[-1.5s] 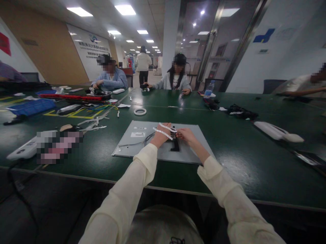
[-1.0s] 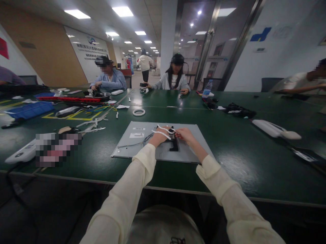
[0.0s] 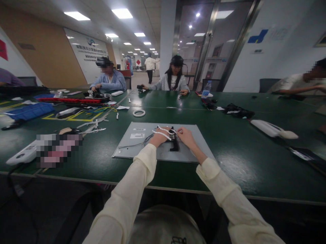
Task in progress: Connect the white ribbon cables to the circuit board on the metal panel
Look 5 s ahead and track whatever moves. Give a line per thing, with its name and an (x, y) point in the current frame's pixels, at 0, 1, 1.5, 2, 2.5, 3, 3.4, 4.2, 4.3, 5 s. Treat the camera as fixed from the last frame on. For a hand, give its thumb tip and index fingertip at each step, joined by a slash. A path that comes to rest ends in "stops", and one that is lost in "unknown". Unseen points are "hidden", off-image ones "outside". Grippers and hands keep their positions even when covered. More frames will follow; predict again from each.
short white tape strip: (164, 129) (163, 129) (163, 129) (163, 129) (163, 129) (163, 128) (165, 130) (174, 136) (174, 139) (176, 143)
white tape strip: (162, 134) (162, 134) (162, 134) (162, 134) (162, 134) (161, 135) (161, 136) (159, 136) (159, 140) (161, 144)
left hand: (169, 133)/(170, 131) (167, 132)/(169, 125) (169, 133)/(170, 130) (170, 133)/(169, 132) (169, 133)/(169, 132) (169, 131)/(170, 126) (169, 131)/(169, 127) (171, 135)/(168, 140) (171, 137)/(169, 143) (171, 142)/(169, 146)
right hand: (177, 133)/(177, 133) (177, 129)/(176, 128) (178, 131)/(177, 130) (177, 134)/(177, 131) (178, 135)/(180, 132) (177, 128)/(176, 132) (171, 131)/(173, 136) (178, 134)/(180, 140) (178, 137)/(182, 142) (180, 140)/(183, 145)

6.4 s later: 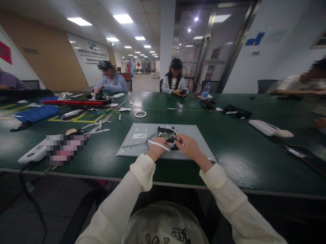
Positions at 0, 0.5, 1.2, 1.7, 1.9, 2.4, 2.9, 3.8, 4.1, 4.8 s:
grey metal panel: (165, 142) (165, 142) (165, 142) (165, 142) (165, 142) (165, 142) (165, 142) (165, 142) (165, 142) (177, 139)
white tape strip: (159, 144) (158, 144) (169, 138) (157, 130) (153, 133) (152, 135) (154, 135) (153, 137) (153, 138) (160, 129)
left hand: (166, 142)/(165, 144) (167, 144)/(165, 145) (166, 139)/(167, 139) (158, 125)/(158, 128) (153, 127)/(151, 132) (152, 130)/(150, 134) (153, 131)/(151, 133) (154, 130)/(150, 132) (152, 129)/(149, 131) (146, 126)/(145, 130)
right hand: (176, 142)/(176, 138) (169, 150)/(166, 148) (177, 141)/(174, 139) (161, 139)/(158, 139) (156, 139)/(153, 139) (154, 140)/(152, 140) (155, 141)/(153, 142) (153, 147)/(154, 147) (148, 151)/(150, 151) (152, 146)/(149, 139)

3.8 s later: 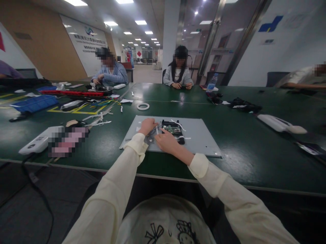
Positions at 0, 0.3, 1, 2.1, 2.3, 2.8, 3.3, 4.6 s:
grey metal panel: (170, 135) (170, 135) (182, 133) (240, 135) (243, 136) (244, 137) (251, 136) (258, 138)
white tape strip: (157, 131) (157, 132) (164, 122) hidden hidden hidden hidden hidden
left hand: (158, 124)/(154, 125) (156, 122)/(153, 124) (150, 119)/(149, 123) (154, 124)/(153, 128) stops
right hand: (157, 140)/(158, 141) (153, 145)/(155, 145) (156, 140)/(153, 132) (205, 119)/(207, 117) (207, 121)/(208, 118) (213, 127)/(208, 124) (218, 126)/(215, 122) (224, 126)/(221, 124)

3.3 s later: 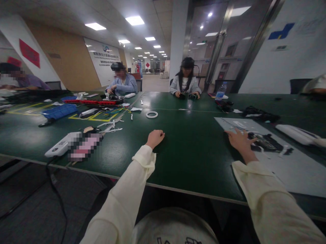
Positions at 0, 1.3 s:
grey metal panel: (270, 149) (279, 151)
right hand: (230, 136)/(227, 132) (237, 136)/(234, 134)

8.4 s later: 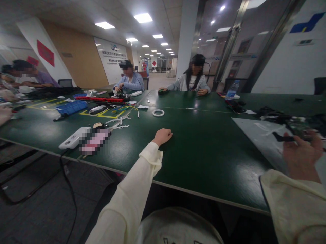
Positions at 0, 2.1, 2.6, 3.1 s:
circuit board in black bracket with cables: (303, 129) (189, 142) stops
left hand: (172, 134)/(170, 137) (185, 145)/(187, 139) stops
right hand: (289, 143)/(308, 132) (270, 139)/(279, 137) unknown

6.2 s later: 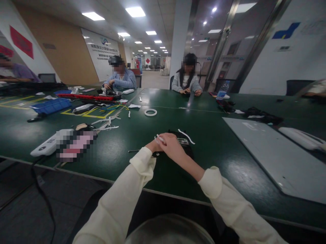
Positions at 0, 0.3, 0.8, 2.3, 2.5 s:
grey metal panel: (276, 150) (276, 150) (276, 150) (269, 151) (258, 150)
short white tape strip: (157, 140) (159, 142) (162, 146) (160, 142) (159, 141)
curved white tape strip: (186, 136) (186, 136) (186, 136) (184, 132) (184, 129)
left hand: (171, 145)/(176, 141) (173, 147)/(178, 141) (176, 148)/(178, 139) (175, 144)/(174, 135) (175, 143)/(173, 133)
right hand: (159, 141)/(159, 138) (162, 143)/(160, 135) (217, 130)/(219, 126) (228, 135)/(225, 133) (221, 135)/(218, 133)

